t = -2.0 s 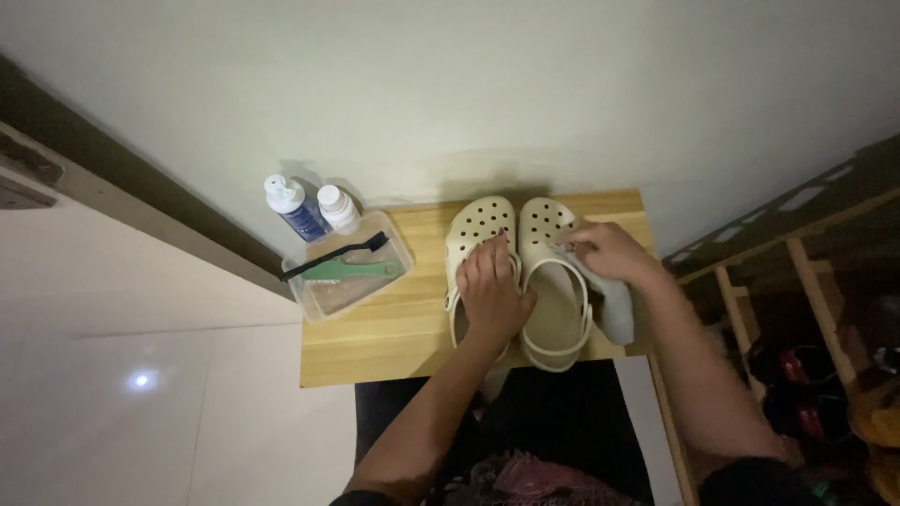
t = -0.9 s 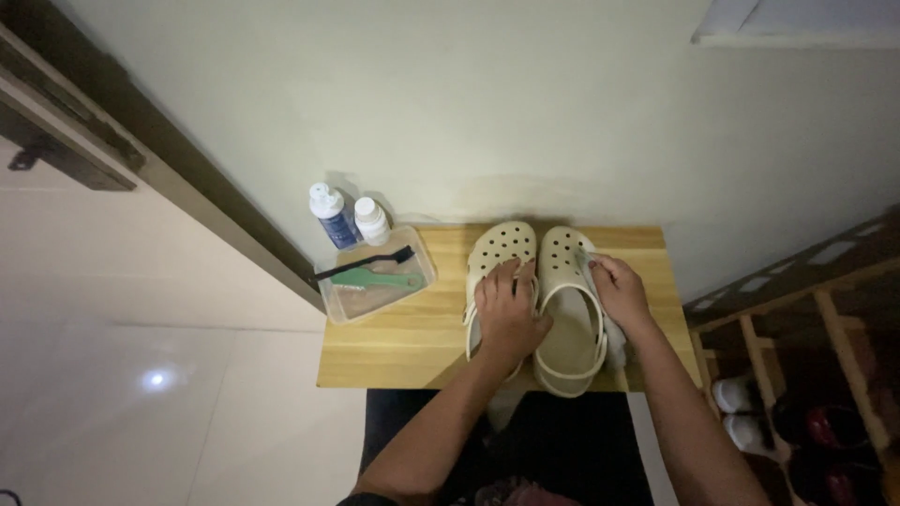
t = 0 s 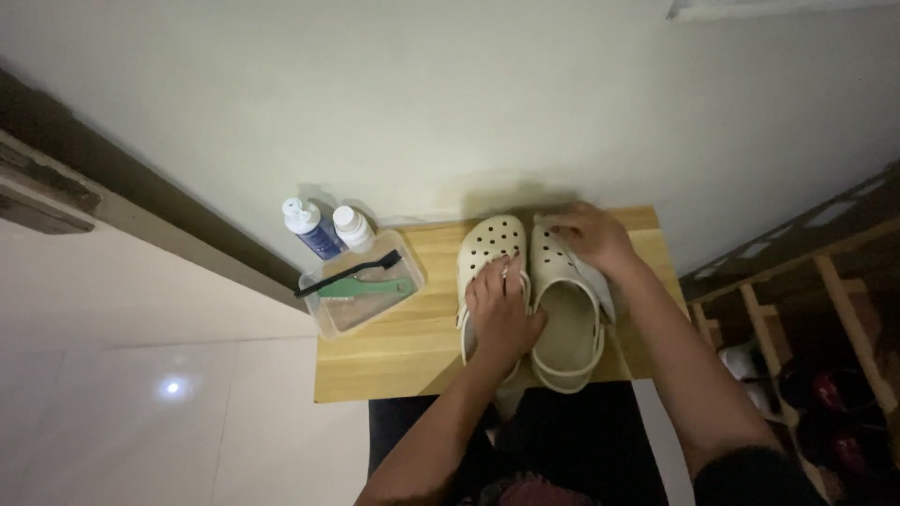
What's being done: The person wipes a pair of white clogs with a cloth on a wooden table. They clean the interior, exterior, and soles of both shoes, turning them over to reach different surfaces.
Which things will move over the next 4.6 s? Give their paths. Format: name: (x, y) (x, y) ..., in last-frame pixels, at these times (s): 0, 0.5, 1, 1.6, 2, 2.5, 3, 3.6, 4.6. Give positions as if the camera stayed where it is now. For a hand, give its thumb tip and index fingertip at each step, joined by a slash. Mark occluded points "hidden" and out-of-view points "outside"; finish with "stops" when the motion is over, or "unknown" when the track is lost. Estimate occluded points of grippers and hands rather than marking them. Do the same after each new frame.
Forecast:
light grey cloth: (593, 278) (609, 289) (612, 291) (663, 365) (617, 371) (607, 361) (658, 400) (625, 395) (606, 397)
right hand: (557, 226)/(546, 223) (604, 250)/(598, 244) (597, 246)/(586, 237) (650, 315)/(633, 298) (614, 327)/(601, 305) (594, 303)/(585, 284) (646, 339)/(634, 321) (630, 334)/(627, 320) (551, 384)/(543, 369)

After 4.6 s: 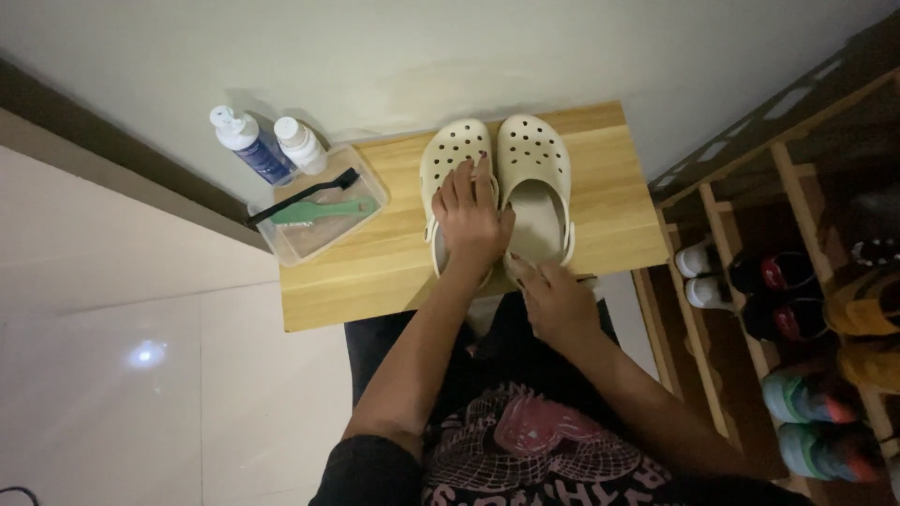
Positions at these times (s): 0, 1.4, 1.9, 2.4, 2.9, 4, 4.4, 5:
light grey cloth: (584, 285) (569, 284) (564, 279) (536, 232) (595, 270) (586, 236) (582, 231) (599, 245)
off-white clog: (534, 197) (528, 209) (530, 210) (529, 213) (534, 214) (530, 221) stops
left hand: (500, 208)/(485, 159) (513, 188)/(518, 180) (513, 185)/(517, 180) (506, 158)/(495, 158) (521, 194)/(521, 178) (505, 211)/(515, 191) stops
right hand: (530, 280)/(521, 267) (534, 251)/(523, 252) (521, 259)/(500, 254) (542, 199)/(540, 199) (585, 234)/(570, 219) (557, 183)/(537, 176) (556, 175)/(538, 174) (573, 197)/(556, 184)

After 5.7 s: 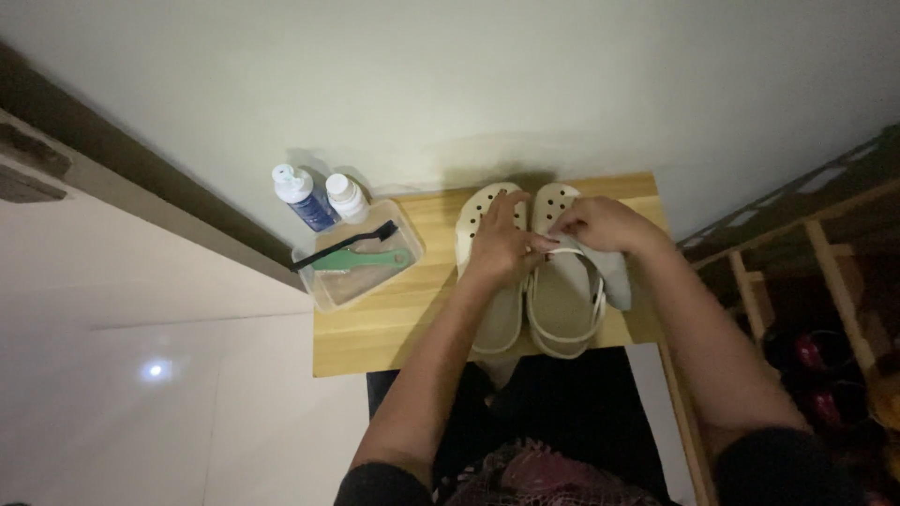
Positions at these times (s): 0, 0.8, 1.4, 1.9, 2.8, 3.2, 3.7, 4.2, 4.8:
light grey cloth: (607, 270) (624, 259) (626, 278) (615, 289) (594, 257) (566, 268) (601, 225) (551, 253) (549, 260)
off-white clog: (491, 267) (491, 267) (491, 267) (491, 267) (497, 265) (495, 268) (493, 284) stops
left hand: (542, 253)/(549, 246) (544, 251)/(550, 247) (544, 254)/(555, 247) (545, 255)/(554, 245) (513, 253)/(505, 225) (500, 256)/(508, 223) (509, 327)/(511, 289) (532, 320)/(517, 265) (536, 316)/(517, 264)
right hand: (568, 230)/(553, 234) (590, 212)/(574, 215) (617, 246)/(596, 236) (605, 250)/(590, 241) (554, 215)/(539, 199) (537, 219)/(518, 215) (561, 180)/(543, 174) (515, 211)/(497, 206) (498, 228)/(491, 224)

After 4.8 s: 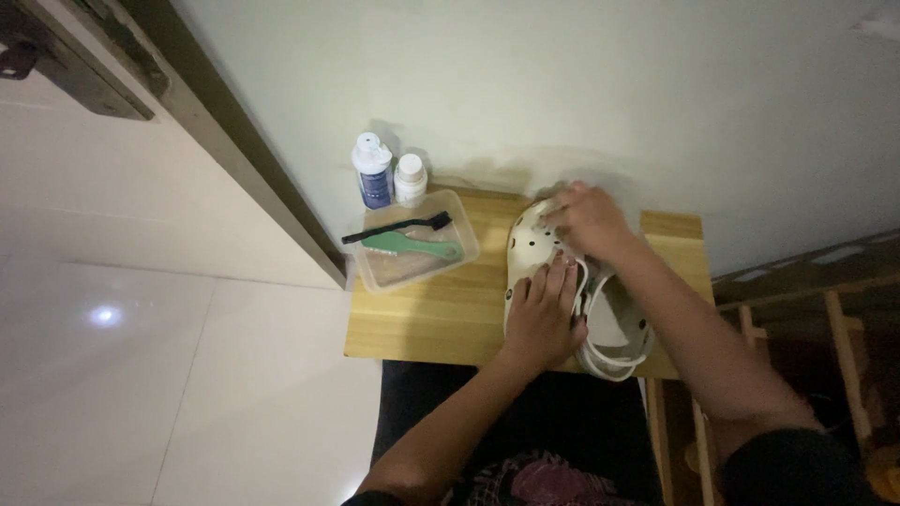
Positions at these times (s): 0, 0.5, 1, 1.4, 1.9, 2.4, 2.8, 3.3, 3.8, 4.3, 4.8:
light grey cloth: (598, 267) (603, 261) (599, 258) (600, 259) (608, 271) (600, 255) (603, 254) (621, 265) (692, 362) (685, 379) (687, 376)
off-white clog: (613, 301) (613, 301) (613, 301) (613, 301) (613, 301) (613, 301) (613, 301) (613, 301) (613, 301) (623, 300) (634, 302)
off-white clog: (544, 281) (547, 279) (548, 277) (547, 276) (549, 274) (547, 273) (550, 276) (551, 279) (558, 282) (562, 271) (562, 271)
left hand: (579, 319)/(573, 264) (579, 320)/(571, 264) (577, 320)/(571, 265) (579, 315)/(571, 262) (578, 316)/(568, 258) (578, 318)/(567, 259) (580, 320)/(570, 259) (580, 325)/(569, 259) (531, 326)/(570, 293) (614, 284)/(617, 268) (643, 325)/(649, 293)
right hand: (552, 226)/(545, 221) (580, 219)/(566, 212) (592, 245)/(573, 240) (600, 243)/(581, 237) (613, 257)/(592, 254) (588, 221)/(578, 213) (590, 217)/(579, 214) (604, 239)/(576, 238) (688, 311)/(668, 294) (692, 340)/(680, 321) (703, 335)/(695, 317)

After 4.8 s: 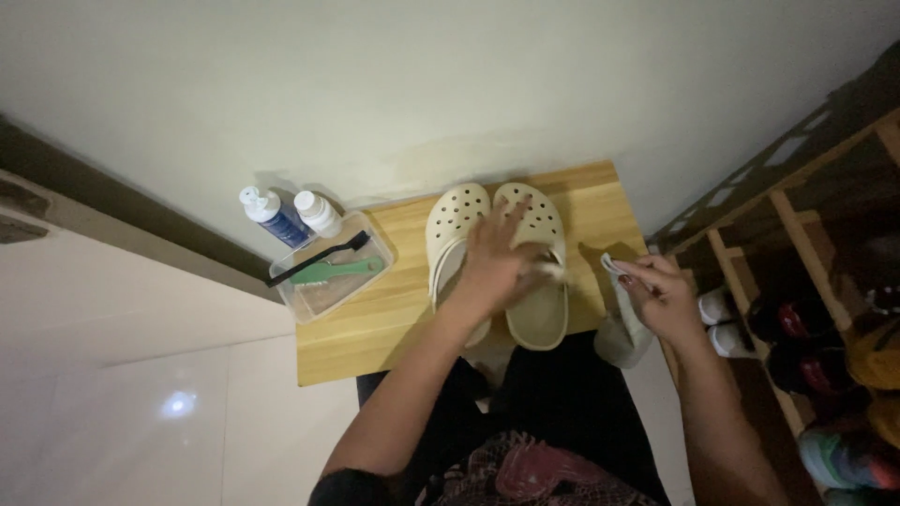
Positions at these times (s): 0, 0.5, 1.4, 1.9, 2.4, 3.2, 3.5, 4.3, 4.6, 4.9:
light grey cloth: (623, 320) (612, 316) (584, 314) (616, 333) (604, 358) (569, 346) (475, 301) (386, 308) (360, 343) (380, 329)
left hand: (549, 283)/(546, 251) (537, 220)/(539, 226) (533, 235)/(536, 234) (536, 234)/(544, 234) (537, 233)/(546, 232) (554, 294)/(542, 247) (485, 299)/(453, 238) (435, 256)/(446, 236) (424, 288)/(431, 286) (437, 283)/(442, 274)
right hand: (629, 275)/(615, 260) (565, 326)/(550, 327) (531, 347)/(510, 339) (594, 311)/(574, 298) (588, 320)/(573, 320) (565, 292)/(555, 278) (495, 286)/(475, 259) (488, 226)/(482, 217) stops

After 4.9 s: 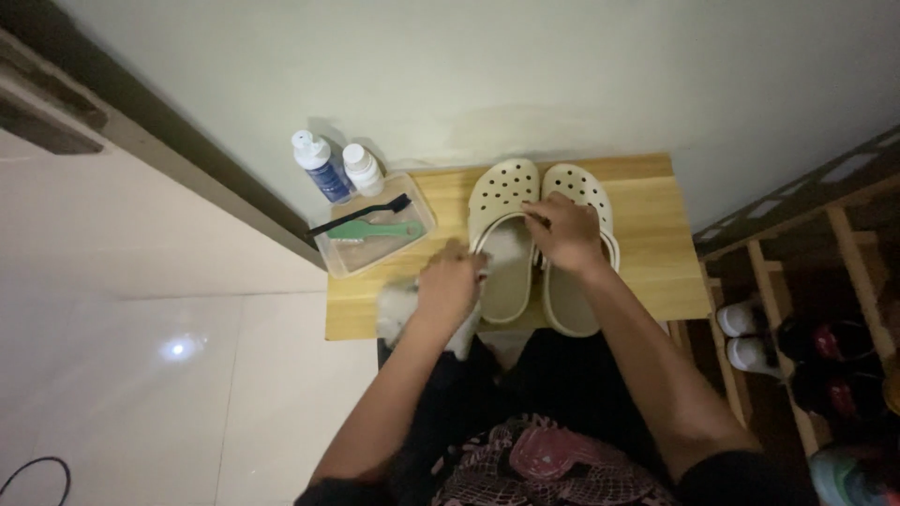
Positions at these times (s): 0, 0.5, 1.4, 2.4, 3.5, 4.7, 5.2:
light grey cloth: (411, 312) (493, 325) (429, 277) (458, 321) (437, 292) (449, 274) (450, 305)
left hand: (474, 273)/(480, 264) (512, 247)/(513, 235) (491, 260)/(489, 266) (494, 284)/(507, 271) (464, 242)/(471, 244) (495, 225)/(505, 216) (469, 250)/(464, 242)
right hand: (533, 216)/(521, 208) (533, 209)/(531, 216) (527, 210)/(528, 215) (530, 204)/(536, 224) stops

